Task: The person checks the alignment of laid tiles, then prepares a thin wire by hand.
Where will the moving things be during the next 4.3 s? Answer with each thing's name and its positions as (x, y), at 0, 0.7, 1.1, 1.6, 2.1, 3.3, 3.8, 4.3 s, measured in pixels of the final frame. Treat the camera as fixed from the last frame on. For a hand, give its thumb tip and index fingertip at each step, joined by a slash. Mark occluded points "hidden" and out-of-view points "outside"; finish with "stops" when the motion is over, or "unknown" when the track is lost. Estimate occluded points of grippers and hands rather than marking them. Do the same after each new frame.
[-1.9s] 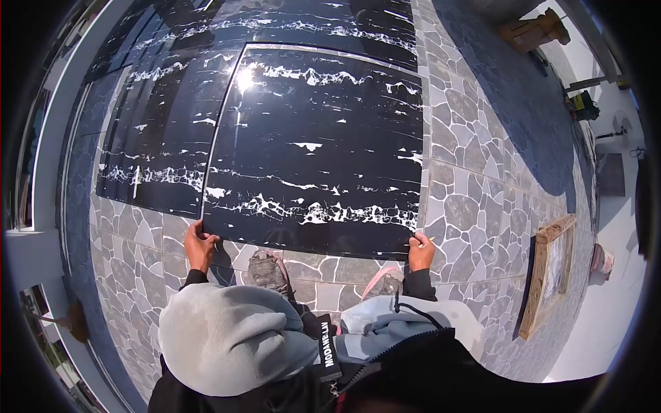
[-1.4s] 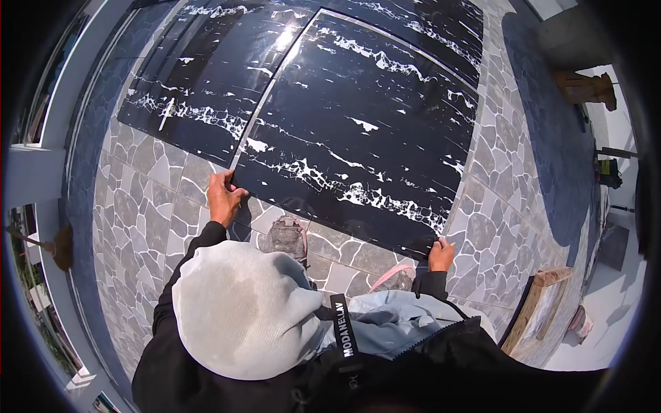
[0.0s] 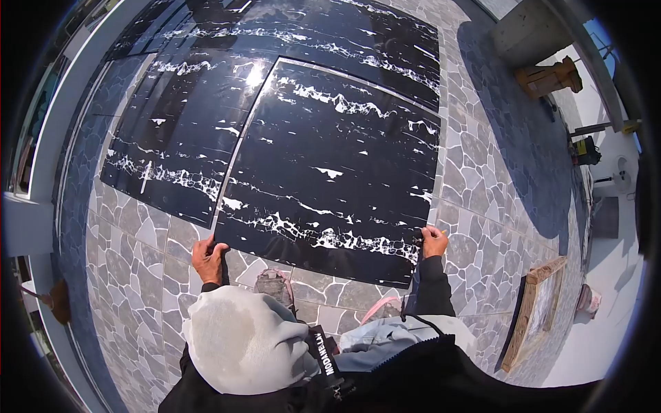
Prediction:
black marble tile with white veins: (330, 171) (330, 172) (343, 177) (347, 178) (347, 178) (340, 172) (329, 169) (324, 170)
left hand: (225, 244)/(215, 236) (223, 240)/(213, 234) (223, 242)/(211, 234) (223, 241)/(212, 234) (223, 240)/(212, 234) (224, 237)/(212, 233) (214, 235)/(209, 234) (211, 234)/(208, 235)
right hand: (423, 228)/(425, 227) (423, 226)/(424, 224) (407, 263)/(422, 244) (400, 287)/(417, 264) (400, 286)/(417, 264) (398, 283)/(415, 263) stops

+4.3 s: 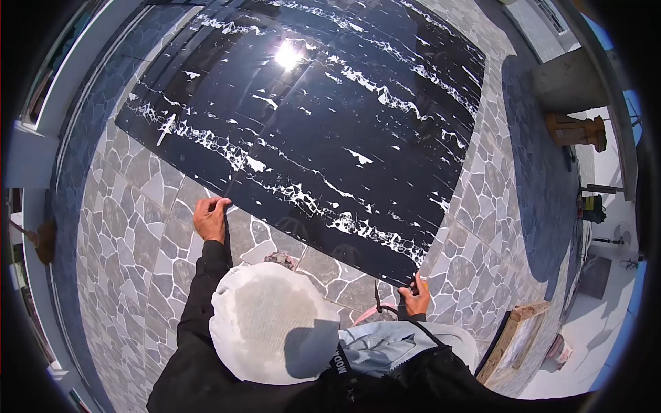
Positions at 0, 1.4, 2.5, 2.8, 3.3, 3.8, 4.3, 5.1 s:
black marble tile with white veins: (356, 162) (367, 165) (359, 161) (364, 166) (371, 173) (354, 151) (335, 139) (358, 159)
left hand: (225, 200)/(221, 201) (244, 202)/(225, 199) (208, 158)/(205, 155) (194, 128)/(194, 120) (164, 55)/(158, 56) (162, 52)/(162, 49) stops
right hand: (399, 291)/(417, 271) (400, 288)/(418, 274) (394, 288)/(413, 276) (394, 288)/(411, 281) (367, 267)/(371, 278) (325, 233)/(319, 244) (303, 216)/(297, 228) (334, 246)/(340, 261)

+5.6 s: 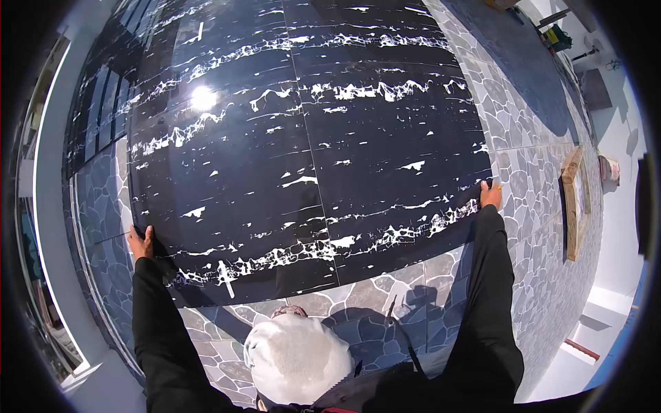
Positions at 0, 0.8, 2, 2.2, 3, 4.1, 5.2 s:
small yellow pencil: hidden hidden hidden hidden (384, 241) (498, 262) (507, 234)
left hand: (149, 226)/(131, 224) (147, 225)/(140, 226) (176, 274)/(158, 256) (225, 306)/(205, 286) (270, 311)/(261, 289) (343, 300)/(343, 274) (348, 292)/(346, 271)
right hand: (482, 181)/(492, 180) (483, 164)/(487, 162) (439, 214)/(447, 191) (393, 273)/(395, 242) (378, 265)/(378, 245) (476, 264)/(490, 252) (490, 237)/(500, 227)

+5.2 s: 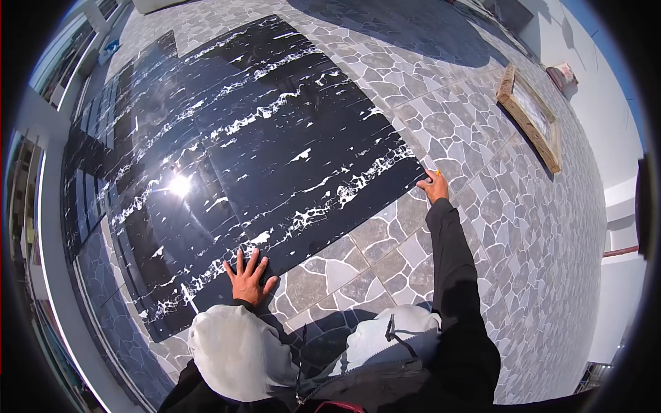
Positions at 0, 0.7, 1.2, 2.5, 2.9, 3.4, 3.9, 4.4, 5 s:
small yellow pencil: (438, 172) (296, 237) hidden hidden hidden hidden hidden (279, 261) (277, 261)
left hand: (275, 279)/(266, 260) (268, 282)/(260, 262) (269, 283)/(260, 263) (263, 284)/(258, 266) (156, 329)/(147, 336) (154, 330)/(149, 334) (171, 335)/(148, 334) (171, 333)/(151, 333) (177, 301)/(162, 291)
right hand: (419, 185)/(428, 171) (297, 261)/(291, 238) (300, 275)/(288, 258) (266, 284)/(255, 262) (262, 285)/(255, 258) unknown

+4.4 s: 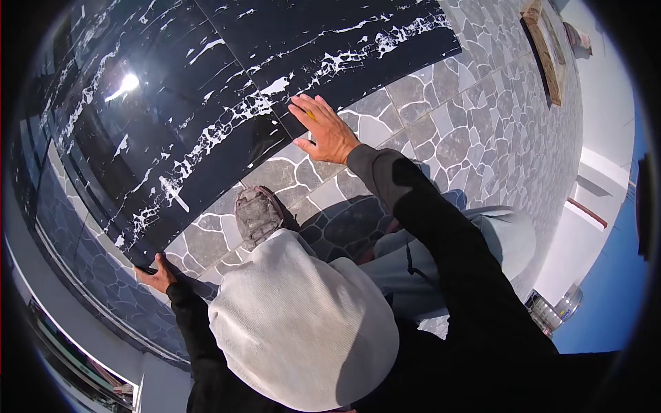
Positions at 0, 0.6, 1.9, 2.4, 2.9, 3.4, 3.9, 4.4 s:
black marble tile with white veins: (318, 15) (318, 15) (318, 15) (318, 15) (318, 15) (325, 10) (317, 13) (323, 46)
left hand: (158, 252)/(134, 264) (160, 206)/(137, 201) (243, 393)/(243, 388) (576, 350)/(552, 362) (506, 42)/(501, 43) (339, 15)/(350, 51) (292, 78)/(310, 122) (277, 156)/(290, 183)
right hand: (298, 140)/(293, 107) (295, 141)/(289, 107) (572, 263)/(568, 254) unknown

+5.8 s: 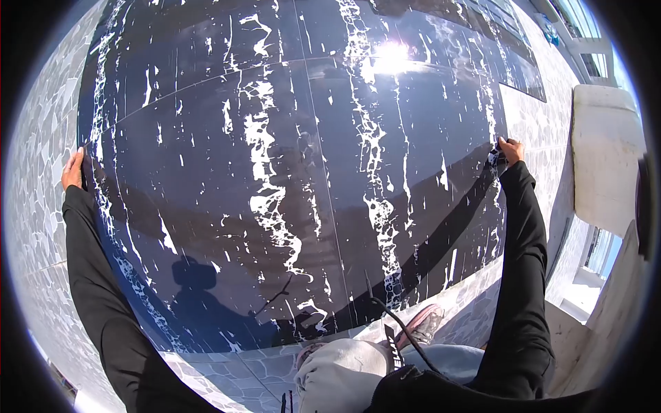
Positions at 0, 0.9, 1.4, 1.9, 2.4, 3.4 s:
black marble tile with white veins: (191, 227) (186, 235) (189, 217) (185, 211) stops
small yellow pencil: hidden hidden (494, 148) (488, 220) (474, 282) hidden
left hand: (80, 150)/(80, 152) (75, 155)/(75, 151) (80, 151)/(77, 146) (109, 233)/(94, 228) (152, 323)/(139, 325) outside
right hand: (499, 137)/(500, 145) (501, 136)/(500, 145) (476, 152)/(485, 149) (466, 297)/(475, 282) (448, 289)/(468, 277) (431, 332)/(431, 326)

